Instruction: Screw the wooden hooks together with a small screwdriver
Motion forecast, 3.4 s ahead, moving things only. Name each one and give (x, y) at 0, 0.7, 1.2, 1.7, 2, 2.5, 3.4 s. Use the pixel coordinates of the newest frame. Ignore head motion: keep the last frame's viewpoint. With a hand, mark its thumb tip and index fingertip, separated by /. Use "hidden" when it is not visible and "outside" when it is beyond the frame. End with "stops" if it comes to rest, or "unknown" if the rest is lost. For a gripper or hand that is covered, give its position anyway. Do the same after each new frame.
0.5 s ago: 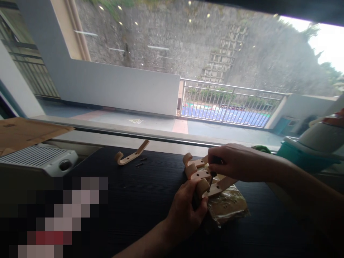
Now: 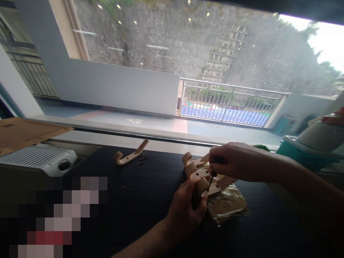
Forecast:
small black-handled screwdriver: (213, 173) (215, 174) (216, 177) (215, 176) (215, 175) (209, 179) (216, 179)
left hand: (204, 198)/(203, 181) (205, 198)/(204, 181) (205, 198)/(204, 180) (202, 197)/(202, 180) (201, 197)/(202, 181) (193, 201)/(195, 191) (213, 221)/(199, 187)
right hand: (211, 166)/(215, 169) (211, 168)/(219, 173) (216, 172)/(219, 174) (215, 169)/(216, 171) (220, 173)/(220, 173) (213, 181)/(213, 179) (217, 177)/(219, 177)

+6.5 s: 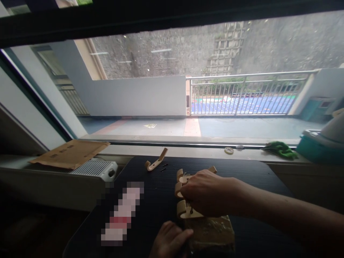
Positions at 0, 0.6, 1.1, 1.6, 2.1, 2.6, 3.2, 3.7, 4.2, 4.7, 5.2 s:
small black-handled screwdriver: (192, 209) (193, 209) (190, 208) (191, 203) (191, 203) (192, 207) (191, 206) (190, 204) (193, 203) stops
left hand: (181, 246)/(192, 233) outside/(191, 235) (190, 213)/(185, 201) (192, 215)/(185, 202) (193, 215)/(186, 203) stops
right hand: (196, 201)/(191, 202) (197, 200)/(197, 204) (196, 201)/(195, 204) (192, 201)/(191, 199) (190, 196)/(194, 195) (191, 197)/(194, 199) (188, 195)/(195, 198) (191, 195)/(196, 198) (192, 198)/(196, 198) (190, 195)/(196, 194) (190, 192)/(197, 193)

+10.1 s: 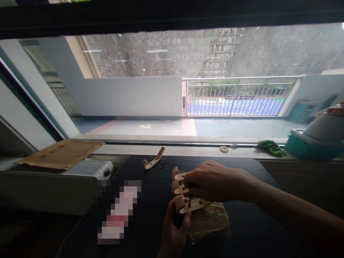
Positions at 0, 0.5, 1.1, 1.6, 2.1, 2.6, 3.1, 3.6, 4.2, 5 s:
wrapped block with three wooden hooks: (202, 206) (201, 206) (201, 205) (202, 207) (194, 217) (196, 223) (201, 251) (180, 210) (181, 203) (181, 204)
small black-handled screwdriver: (191, 197) (189, 198) (190, 195) (195, 189) (236, 216) (228, 188) (226, 202) (220, 210) (213, 214) (214, 220)
left hand: (187, 212)/(183, 200) (188, 212)/(183, 199) (188, 212)/(183, 199) (188, 210)/(185, 200) (174, 250)/(170, 233) (183, 210)/(177, 205) (182, 232)/(162, 198) (173, 208)/(155, 187) (174, 206)/(158, 187) (174, 206)/(158, 187)
right hand: (191, 189)/(192, 191) (185, 187)/(191, 188) (187, 184)/(193, 187) (197, 182)/(197, 182) (256, 229)/(243, 214) (238, 199)/(229, 188) (233, 214)/(227, 200) (226, 216)/(221, 206) (217, 221)/(212, 214) (218, 226)/(214, 217)

